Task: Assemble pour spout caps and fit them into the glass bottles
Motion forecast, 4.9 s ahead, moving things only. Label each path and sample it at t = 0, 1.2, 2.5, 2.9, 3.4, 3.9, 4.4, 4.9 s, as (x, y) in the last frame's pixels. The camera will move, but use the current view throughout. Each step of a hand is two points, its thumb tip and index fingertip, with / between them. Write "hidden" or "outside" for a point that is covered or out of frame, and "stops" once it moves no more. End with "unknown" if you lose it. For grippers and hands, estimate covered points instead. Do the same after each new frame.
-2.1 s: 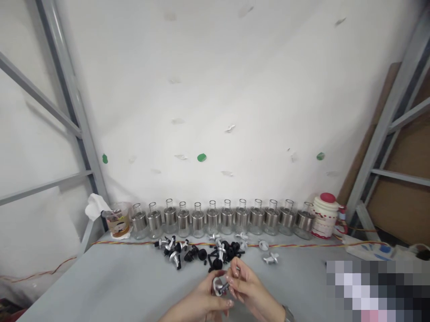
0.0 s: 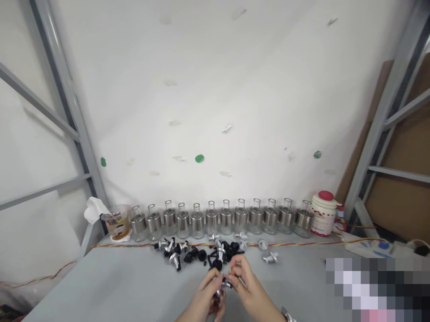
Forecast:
silver pour spout with black stopper: (219, 290) (217, 280) (216, 282) (215, 282) (213, 280) (213, 282) (214, 282) (215, 290)
right hand: (230, 272)/(231, 272) (231, 272)/(227, 262) (234, 284)/(226, 269) (234, 280)/(227, 265) (233, 280)/(227, 260) (233, 275)/(228, 255) stops

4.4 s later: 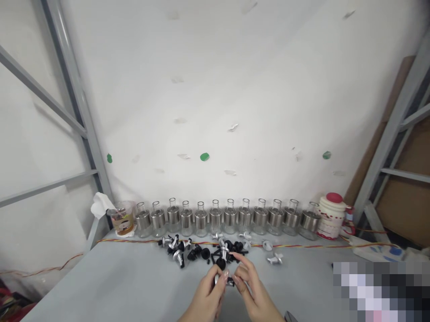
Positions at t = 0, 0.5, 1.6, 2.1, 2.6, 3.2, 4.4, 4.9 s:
silver pour spout with black stopper: (219, 281) (220, 288) (199, 261) hidden hidden hidden (190, 262) (190, 262)
black ribbed stopper: (221, 263) (221, 263) (221, 263) (221, 263) (229, 272) (236, 266) (226, 274) (216, 265)
silver pour spout top: (275, 259) (275, 259) (275, 259) (275, 259) (275, 259) (274, 258) (239, 270) (237, 267)
left hand: (226, 273)/(226, 284) (226, 271)/(225, 282) (207, 257)/(204, 257) (201, 254)/(200, 234) (204, 259)/(209, 249) (208, 261)/(212, 250) (228, 285)/(233, 261) (217, 255)/(217, 261)
right hand: (238, 274)/(233, 255) (238, 276)/(231, 254) (234, 262)/(232, 256) (234, 269)/(224, 251) (232, 275)/(223, 269) (279, 265)/(265, 247) (229, 269)/(228, 270) (235, 262)/(233, 263)

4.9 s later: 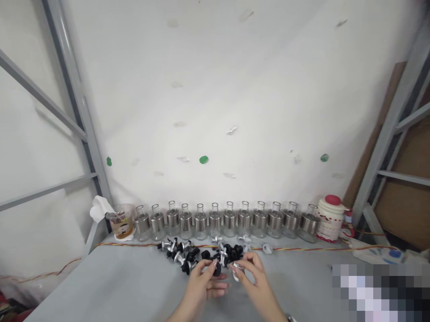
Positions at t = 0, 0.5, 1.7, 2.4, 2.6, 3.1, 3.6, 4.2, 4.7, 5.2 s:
black ribbed stopper: (216, 268) (219, 272) (219, 269) (220, 269) (223, 271) (220, 271) (222, 271) (222, 274) (225, 280) (225, 284)
silver pour spout top: (236, 271) (227, 272) (223, 277) (224, 275) (224, 278) (224, 278) (223, 279) (224, 284) (225, 290) (226, 293)
left hand: (216, 259)/(216, 264) (219, 263)/(224, 262) (221, 270)/(221, 256) (223, 276)/(226, 261) (224, 278)/(228, 261) (224, 278)/(223, 257) (221, 281)/(224, 262) (222, 281)/(221, 259) (225, 295)/(224, 262) (234, 302)/(225, 281)
right hand: (235, 266)/(233, 267) (233, 274)/(228, 270) (230, 286)/(226, 273) (230, 292)/(229, 294) (229, 293)/(229, 299) (226, 285)/(234, 291) (225, 291)/(233, 294) (227, 297)/(231, 293) (233, 301)/(223, 282) (235, 303)/(221, 279)

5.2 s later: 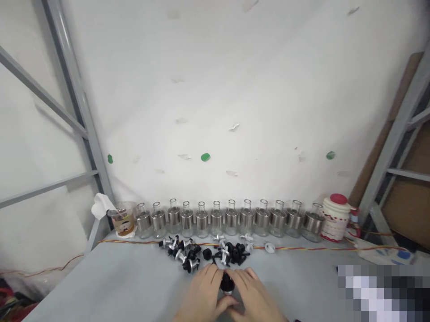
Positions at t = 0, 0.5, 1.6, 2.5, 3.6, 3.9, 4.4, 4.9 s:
black ribbed stopper: (227, 283) (229, 289) (207, 267) (214, 278) hidden hidden hidden hidden
silver pour spout top: (228, 292) (229, 298) (211, 263) (217, 275) (227, 284) (228, 290) stops
small black flip lid: hidden hidden (235, 263) (234, 263) (231, 281) (230, 287) stops
left hand: (236, 301)/(227, 280) (234, 300)/(227, 290) (208, 251)/(214, 254) (219, 257)/(224, 270) (227, 268)/(230, 284) (229, 273)/(231, 291) (229, 274)/(232, 296) (227, 271)/(228, 300)
right hand: (237, 302)/(223, 278) (236, 311)/(226, 285) (238, 268)/(230, 266) (239, 261)/(234, 262) (238, 277)/(242, 267) (238, 287)/(243, 272) (239, 286)/(244, 272) (239, 290)/(244, 277)

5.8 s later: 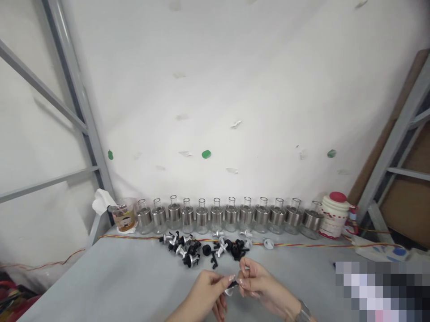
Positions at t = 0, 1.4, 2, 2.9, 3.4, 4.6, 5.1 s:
black ribbed stopper: hidden (224, 290) (216, 265) hidden hidden hidden hidden
silver pour spout top: (229, 289) (230, 285) (222, 260) (232, 283) (230, 284) (228, 281) (219, 276)
small black flip lid: (233, 284) (232, 276) (244, 252) (236, 277) (233, 277) (234, 276) (243, 258)
left hand: (231, 272)/(230, 297) (228, 267)/(228, 287) (227, 266)/(224, 260) (232, 278)/(235, 290) (227, 270)/(233, 285) (227, 272)/(229, 284) (226, 263)/(217, 279)
right hand: (240, 283)/(244, 274) (238, 272)/(234, 263) (248, 255)/(245, 249) (238, 268)/(242, 271) (240, 269)/(241, 272) (238, 273)/(240, 274) (242, 258)/(240, 255)

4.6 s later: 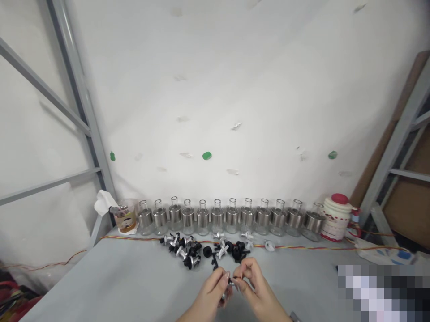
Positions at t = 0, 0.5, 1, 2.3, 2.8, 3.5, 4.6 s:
black ribbed stopper: hidden hidden (210, 281) (214, 286) (217, 289) (214, 285) hidden
silver pour spout top: (228, 283) (219, 277) (213, 271) (217, 276) (220, 280) (215, 276) hidden
small black flip lid: (235, 278) (244, 260) hidden hidden hidden hidden hidden
small black flip lid: hidden hidden (242, 261) (241, 257) (225, 267) (220, 264) hidden
left hand: (228, 274)/(229, 286) (226, 265)/(218, 281) (212, 253)/(213, 257) (216, 256)/(222, 263) (219, 261)/(224, 263) (215, 256)/(219, 257) (183, 237)/(183, 236)
right hand: (239, 275)/(241, 276) (242, 260)/(241, 257) (246, 261)/(244, 254) (242, 258)/(242, 259) (229, 273)/(228, 272) (229, 278)/(223, 258) (239, 269)/(231, 259)

